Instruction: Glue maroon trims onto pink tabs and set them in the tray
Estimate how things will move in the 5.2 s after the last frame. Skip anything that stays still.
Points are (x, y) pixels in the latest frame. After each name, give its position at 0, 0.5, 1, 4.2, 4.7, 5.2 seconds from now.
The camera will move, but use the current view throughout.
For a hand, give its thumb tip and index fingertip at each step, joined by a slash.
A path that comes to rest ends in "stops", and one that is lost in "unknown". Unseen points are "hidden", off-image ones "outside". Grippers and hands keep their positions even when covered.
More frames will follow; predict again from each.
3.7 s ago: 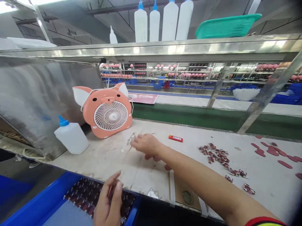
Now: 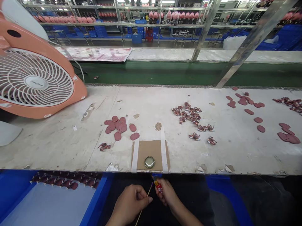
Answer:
red lighter: (158, 187) (158, 186) hidden (152, 100) stops
wooden glue applicator with purple tip: (145, 204) (145, 204) (145, 204) hidden hidden (215, 175)
small stack of pink oval tabs: hidden hidden hidden (135, 168) (134, 190) (133, 218)
left hand: (152, 198)/(146, 203) (151, 200)/(146, 203) (151, 200)/(146, 203) (132, 164)/(126, 170) outside (125, 220)/(140, 215)

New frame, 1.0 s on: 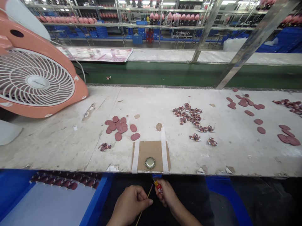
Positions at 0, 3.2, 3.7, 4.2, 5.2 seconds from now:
wooden glue applicator with purple tip: (145, 205) hidden hidden (216, 176) (173, 185)
small stack of pink oval tabs: hidden (136, 168) (135, 190) (134, 219) (131, 181)
left hand: (151, 201)/(146, 204) (133, 164)/(127, 170) outside (126, 220)/(141, 216) (130, 182)/(137, 175)

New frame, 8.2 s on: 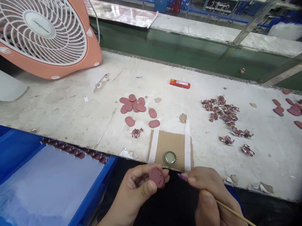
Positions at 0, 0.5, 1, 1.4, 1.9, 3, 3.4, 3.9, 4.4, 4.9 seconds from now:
wooden glue applicator with purple tip: (218, 202) (210, 206) (163, 166) (145, 151) (182, 177) (200, 220) (194, 225) outside (191, 219) (190, 216)
small stack of pink oval tabs: (157, 178) (158, 181) (149, 180) (124, 183) (116, 182) (141, 216) (143, 210) (144, 205) (145, 198) (145, 197)
maroon and white trim piece: (137, 132) (137, 132) (137, 132) (135, 132) (143, 151) (162, 202) (154, 206) (149, 208) (150, 196) (151, 193)
left hand: (158, 181)/(159, 167) (162, 187)/(162, 173) (151, 185)/(153, 171) (122, 186)/(132, 172) (114, 182)/(125, 169) (139, 217)/(151, 225) (139, 201)/(148, 218) (140, 196)/(150, 208) (141, 187)/(149, 198) (141, 187)/(148, 197)
right hand: (203, 189)/(189, 185) (197, 194)/(182, 193) unknown

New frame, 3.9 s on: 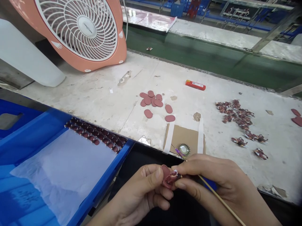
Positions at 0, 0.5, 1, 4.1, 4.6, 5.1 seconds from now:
wooden glue applicator with purple tip: (211, 190) (210, 188) (208, 186) hidden hidden (192, 214)
small stack of pink oval tabs: (167, 176) (166, 173) (166, 172) (162, 181) (158, 188) (130, 169)
maroon and white trim piece: (173, 176) (171, 171) (171, 170) hidden hidden (164, 174)
left hand: (164, 168)/(170, 181) (164, 163)/(168, 175) (163, 163)/(167, 174) (162, 182)/(169, 180) (160, 202)/(165, 178) (128, 165)/(136, 160)
right hand: (175, 180)/(173, 183) (173, 173)/(172, 179) (175, 173)/(171, 175) unknown

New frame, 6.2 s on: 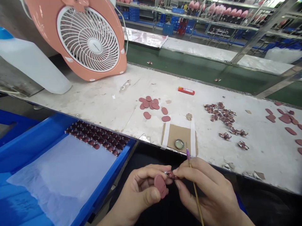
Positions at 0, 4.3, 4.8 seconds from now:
small stack of pink oval tabs: (160, 186) (173, 151) (172, 151)
maroon and white trim piece: (171, 175) (209, 134) (209, 134)
left hand: (163, 190)/(167, 178) (175, 151)/(175, 148) (174, 151)/(175, 149)

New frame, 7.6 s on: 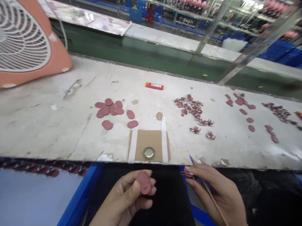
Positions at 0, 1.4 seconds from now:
wooden glue applicator with purple tip: (208, 190) (163, 210)
maroon and white trim piece: (189, 174) (135, 196)
right hand: (189, 177)/(184, 171) (138, 198)/(133, 199)

